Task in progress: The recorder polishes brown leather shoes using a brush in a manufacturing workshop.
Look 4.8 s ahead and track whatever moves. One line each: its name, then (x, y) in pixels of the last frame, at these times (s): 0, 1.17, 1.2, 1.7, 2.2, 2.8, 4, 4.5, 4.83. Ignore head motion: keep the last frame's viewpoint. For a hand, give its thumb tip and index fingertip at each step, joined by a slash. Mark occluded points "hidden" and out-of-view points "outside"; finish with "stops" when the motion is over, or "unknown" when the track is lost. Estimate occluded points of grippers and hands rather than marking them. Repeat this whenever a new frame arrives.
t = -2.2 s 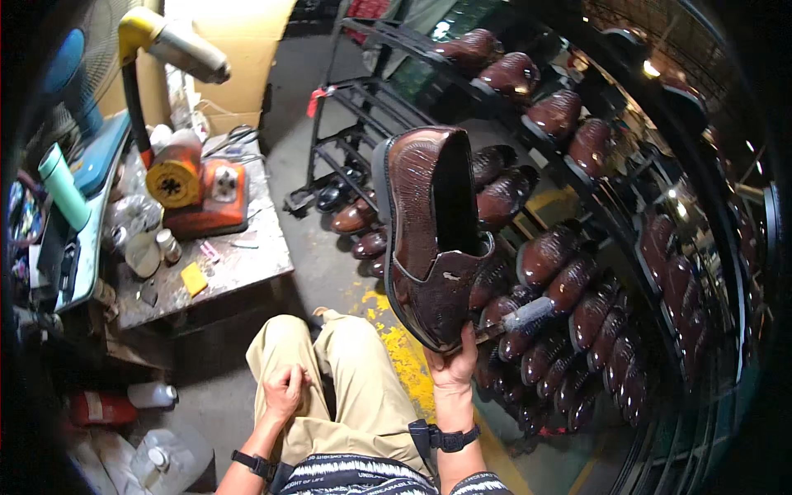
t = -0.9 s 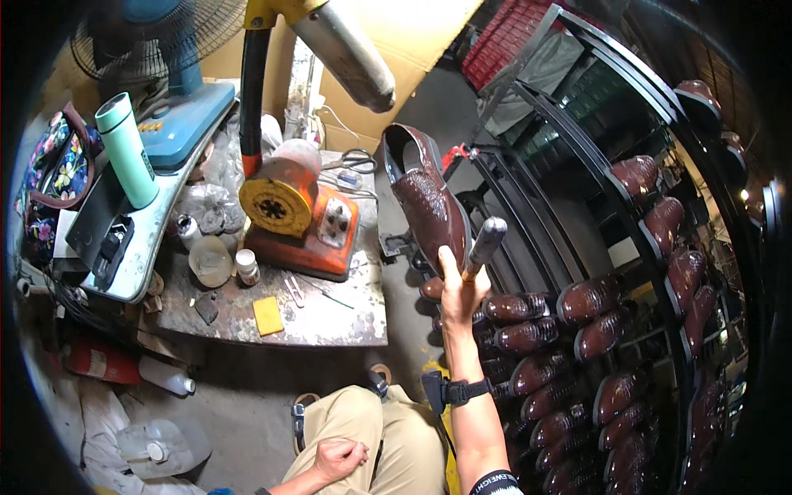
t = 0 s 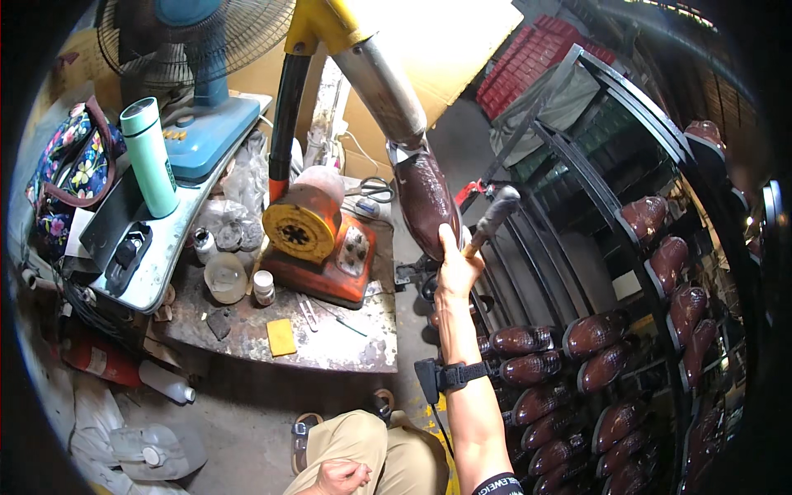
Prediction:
wooden-handled polishing brush: (493, 217) (504, 446) (506, 452) outside outside (450, 480) hidden (714, 393) hidden
brown leather loafer: (424, 198) (445, 360) (443, 368) (397, 428) (535, 444) (437, 471) (653, 487) (701, 393) (701, 395)
left hand: (366, 468)/(366, 479) (358, 460)/(363, 469) (358, 459)/(364, 467) (400, 474)/(384, 444) (416, 479)/(419, 454) outside/(405, 472) outside/(467, 494) (353, 452)/(362, 436) (360, 456)/(368, 443)
right hand: (446, 228)/(453, 225) (451, 418)/(475, 398) (449, 428)/(473, 408) (422, 487)/(437, 464) outside/(517, 488) outside/(482, 490) outside (699, 403)/(687, 417) (694, 462)/(685, 467)

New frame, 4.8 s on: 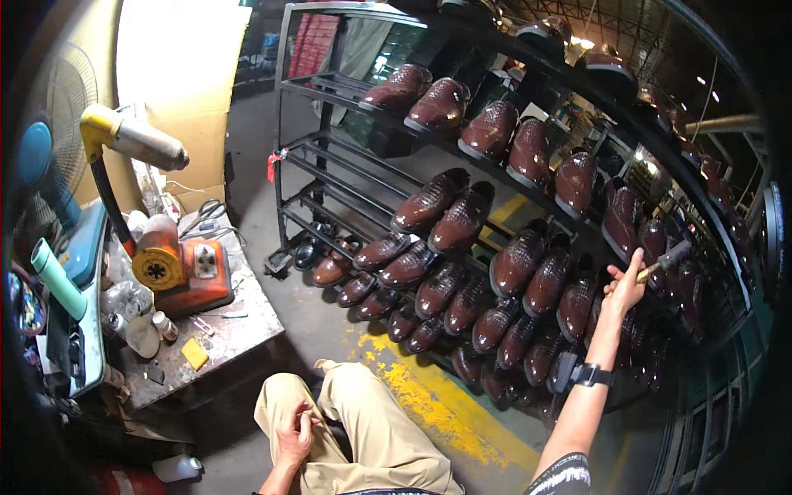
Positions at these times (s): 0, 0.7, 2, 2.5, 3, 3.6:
wooden-handled polishing brush: (668, 259) (640, 375) (393, 283) (303, 194) (282, 177) (289, 201)
brown leather loafer: (622, 220) (643, 258) (296, 287) (232, 215) (213, 198) (225, 201)
left hand: (306, 415)/(303, 400) (302, 413)/(305, 401) (316, 422)/(321, 414) stops
right hand: (640, 247)/(639, 258) (624, 357)/(605, 332) (353, 319)/(343, 299) (274, 227)/(265, 222) (256, 205)/(251, 211) (267, 210)/(259, 215)

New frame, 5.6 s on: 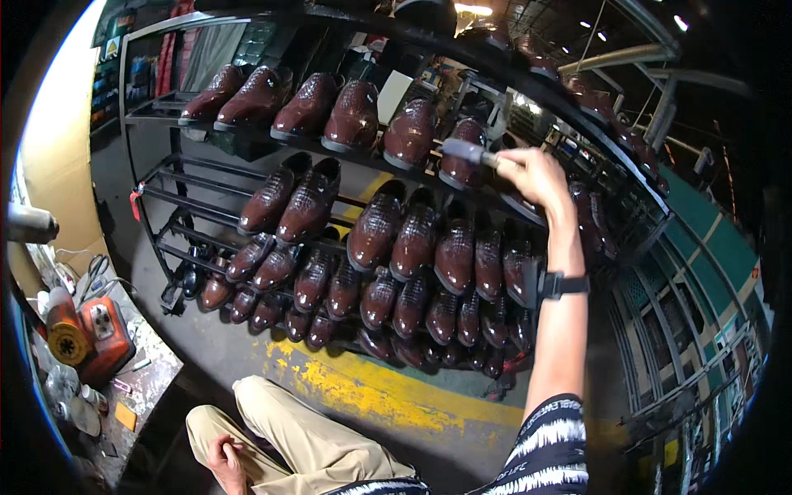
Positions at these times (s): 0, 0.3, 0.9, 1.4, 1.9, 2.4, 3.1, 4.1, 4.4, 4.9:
wooden-handled polishing brush: (470, 152) (469, 151) (463, 166) (482, 158) (483, 164) (558, 144) (587, 267) (379, 321) (321, 313) (206, 251)
brown leather loafer: (526, 198) (526, 198) (526, 198) (526, 198) (526, 198) (526, 198) (531, 191) (257, 285) (218, 308) (147, 281)
right hand: (499, 169)/(499, 159) (509, 157)/(508, 149) (502, 169)/(498, 169) (500, 178)/(502, 172) (498, 191)/(500, 184) (551, 173)/(555, 179) (557, 243)/(532, 238) (319, 356)/(326, 319) (285, 355)/(280, 335) (193, 289)/(193, 294)

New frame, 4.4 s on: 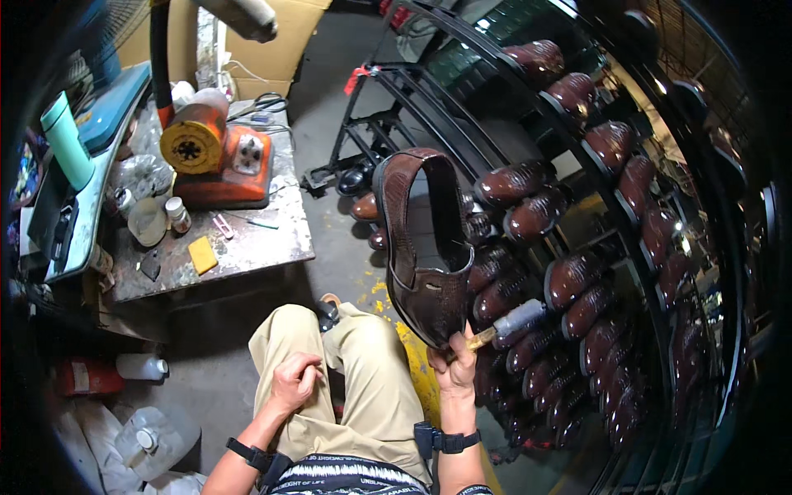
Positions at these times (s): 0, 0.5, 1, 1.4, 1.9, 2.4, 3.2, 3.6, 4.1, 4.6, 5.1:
wooden-handled polishing brush: (511, 322) (434, 183) (377, 98) (372, 80) (407, 177) (481, 287) (509, 372) (479, 378) (473, 379) (569, 417) (666, 441)
brown leather loafer: (424, 247) (336, 155) (287, 98) (281, 84) (301, 158) (378, 234) (428, 338) (370, 387) (370, 380) (474, 345) (685, 374)
left hand: (309, 365)/(318, 363) (314, 368)/(322, 365) (317, 369)/(324, 366) (315, 368)/(323, 366) (312, 367)/(320, 366) (308, 363)/(315, 363) (326, 354)/(295, 300) (327, 369)/(310, 326) (316, 361)/(308, 324) (270, 337)/(279, 324) (260, 329)/(268, 322)
right hand: (453, 333)/(453, 309) (391, 203)/(386, 206) (335, 125)/(330, 128) (327, 107)/(324, 113) (369, 204)/(356, 204) (448, 310)/(427, 313) (478, 396)/(451, 386) (455, 412)/(427, 402) (448, 409)/(422, 399) (509, 432)/(515, 386) (656, 404)/(657, 405)

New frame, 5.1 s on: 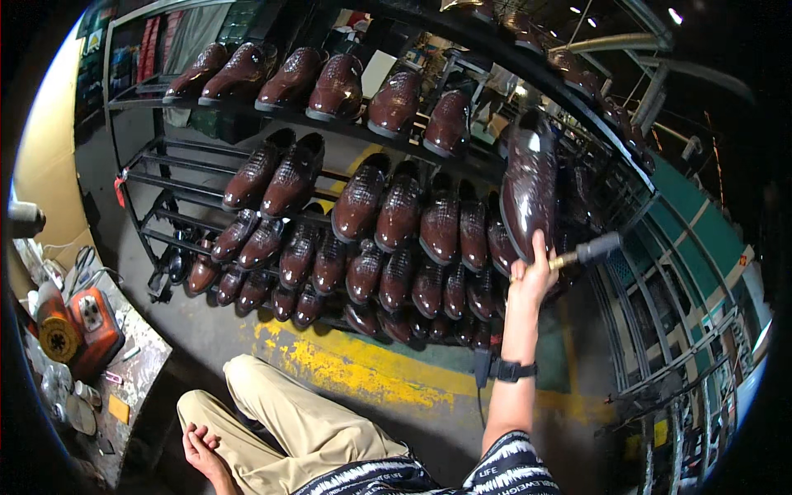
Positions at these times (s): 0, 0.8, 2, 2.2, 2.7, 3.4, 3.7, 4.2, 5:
wooden-handled polishing brush: (590, 251) (589, 189) (277, 277) (222, 268) (141, 240) (112, 227) (114, 227) (91, 224) (241, 299)
brown leather loafer: (530, 186) (487, 151) stops
brown leather loafer: (564, 192) (538, 169) (177, 293) (142, 291) (82, 269) (64, 249) (65, 247) (59, 254) (152, 337)
left hand: (189, 432)/(191, 423) (189, 433)/(190, 424) (221, 423)/(219, 415) (221, 422)/(221, 416) (222, 422)/(223, 417) (220, 424)/(222, 420) (221, 425)/(222, 420) (220, 426)/(222, 420) (213, 423)/(211, 416)
right hand: (540, 232)/(545, 231) (557, 178)/(552, 194) (262, 310)/(256, 322) (207, 298)/(202, 306) (126, 265)/(124, 274) (97, 240)/(90, 250) (100, 238)/(94, 245) (85, 265)/(88, 237) (231, 338)/(224, 346)

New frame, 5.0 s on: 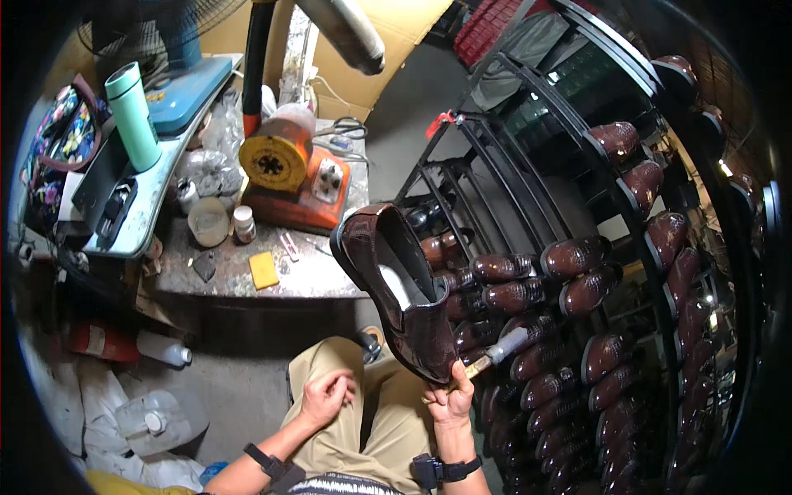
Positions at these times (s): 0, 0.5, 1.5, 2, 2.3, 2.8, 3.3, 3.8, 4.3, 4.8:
wooden-handled polishing brush: (501, 349) (489, 393) (434, 398) (434, 398) (471, 386) (520, 384) (512, 404) (521, 408) (469, 394) (479, 410)
brown leather loafer: (398, 291) (388, 309) (366, 154) (355, 173) (367, 277) (443, 393) (428, 411) (418, 397) (394, 377) (383, 389)
left hand: (347, 380)/(351, 373) (396, 361)/(369, 314) (340, 158)/(357, 159) (321, 185)/(348, 184) (327, 298)/(344, 280) (373, 431)/(409, 380) (363, 434)/(383, 393) (372, 424)/(368, 385) (361, 401)/(372, 386) (361, 400)/(341, 361)
right hand: (460, 362)/(443, 358) (432, 399)/(436, 372) (426, 391)/(428, 383) (422, 391)/(428, 384) (432, 386)/(439, 375) (474, 398)/(465, 397) (463, 410)/(456, 396) (484, 407)/(469, 399) (415, 415)/(407, 405) (402, 437)/(406, 409)

